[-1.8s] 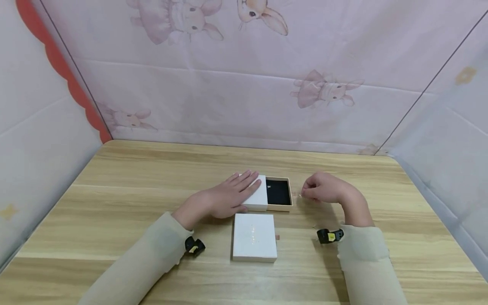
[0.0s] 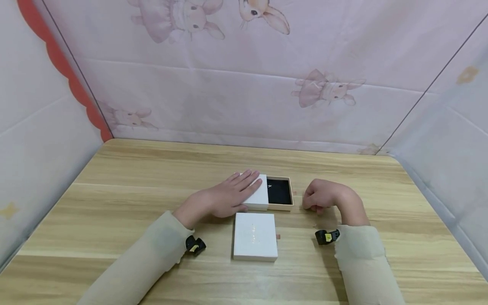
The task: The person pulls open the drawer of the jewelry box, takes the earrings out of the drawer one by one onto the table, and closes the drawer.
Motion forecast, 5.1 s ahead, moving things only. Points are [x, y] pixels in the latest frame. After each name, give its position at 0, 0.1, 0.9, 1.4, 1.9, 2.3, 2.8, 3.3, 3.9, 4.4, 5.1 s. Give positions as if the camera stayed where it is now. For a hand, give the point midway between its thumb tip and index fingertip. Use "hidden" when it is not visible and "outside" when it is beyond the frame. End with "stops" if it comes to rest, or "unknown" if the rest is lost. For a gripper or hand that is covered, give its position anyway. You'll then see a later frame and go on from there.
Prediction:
right hand: [305, 207] [305, 207] [306, 200] [289, 184] [269, 185] [267, 187] [268, 188] [269, 190] stops

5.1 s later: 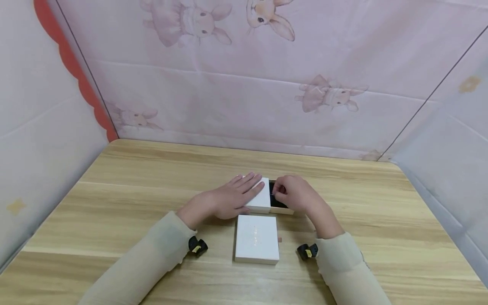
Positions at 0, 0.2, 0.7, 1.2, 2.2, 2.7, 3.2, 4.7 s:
small silver earring: [273, 193] [273, 193] [273, 190] [278, 189] [285, 188] [290, 188] [295, 191] [298, 198]
right hand: [272, 194] [271, 193] [272, 192] [276, 191] [285, 189] [289, 189] [296, 189] [298, 196]

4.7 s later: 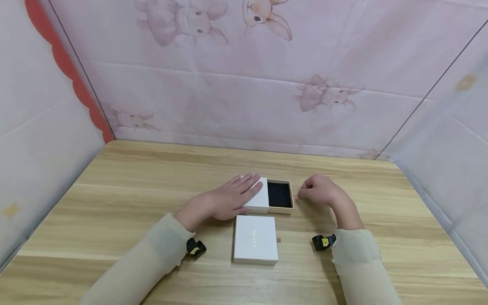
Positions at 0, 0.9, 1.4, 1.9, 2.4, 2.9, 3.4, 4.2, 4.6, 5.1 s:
right hand: [297, 196] [296, 197] [296, 196] [294, 198] [293, 201] [293, 200] [293, 201] [288, 202] stops

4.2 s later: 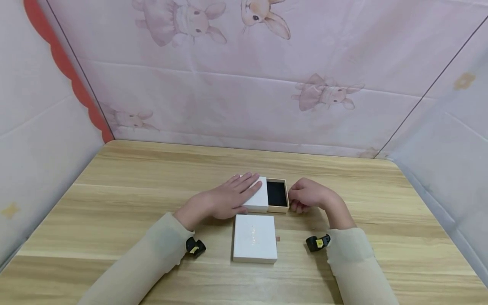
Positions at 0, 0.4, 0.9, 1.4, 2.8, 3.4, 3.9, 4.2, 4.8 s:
right hand: [287, 201] [286, 201] [284, 201] [283, 200] [278, 200] [276, 200] [275, 200] stops

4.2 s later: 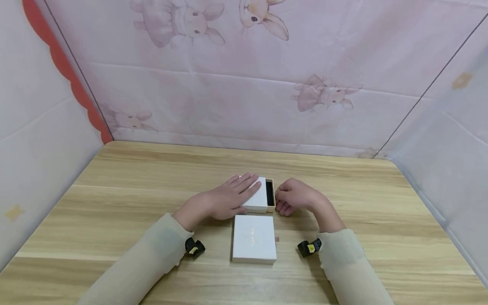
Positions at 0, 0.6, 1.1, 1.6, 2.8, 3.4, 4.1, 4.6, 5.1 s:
right hand: [272, 200] [271, 200] [270, 200] [269, 201] [268, 201] [266, 201] [264, 201] stops

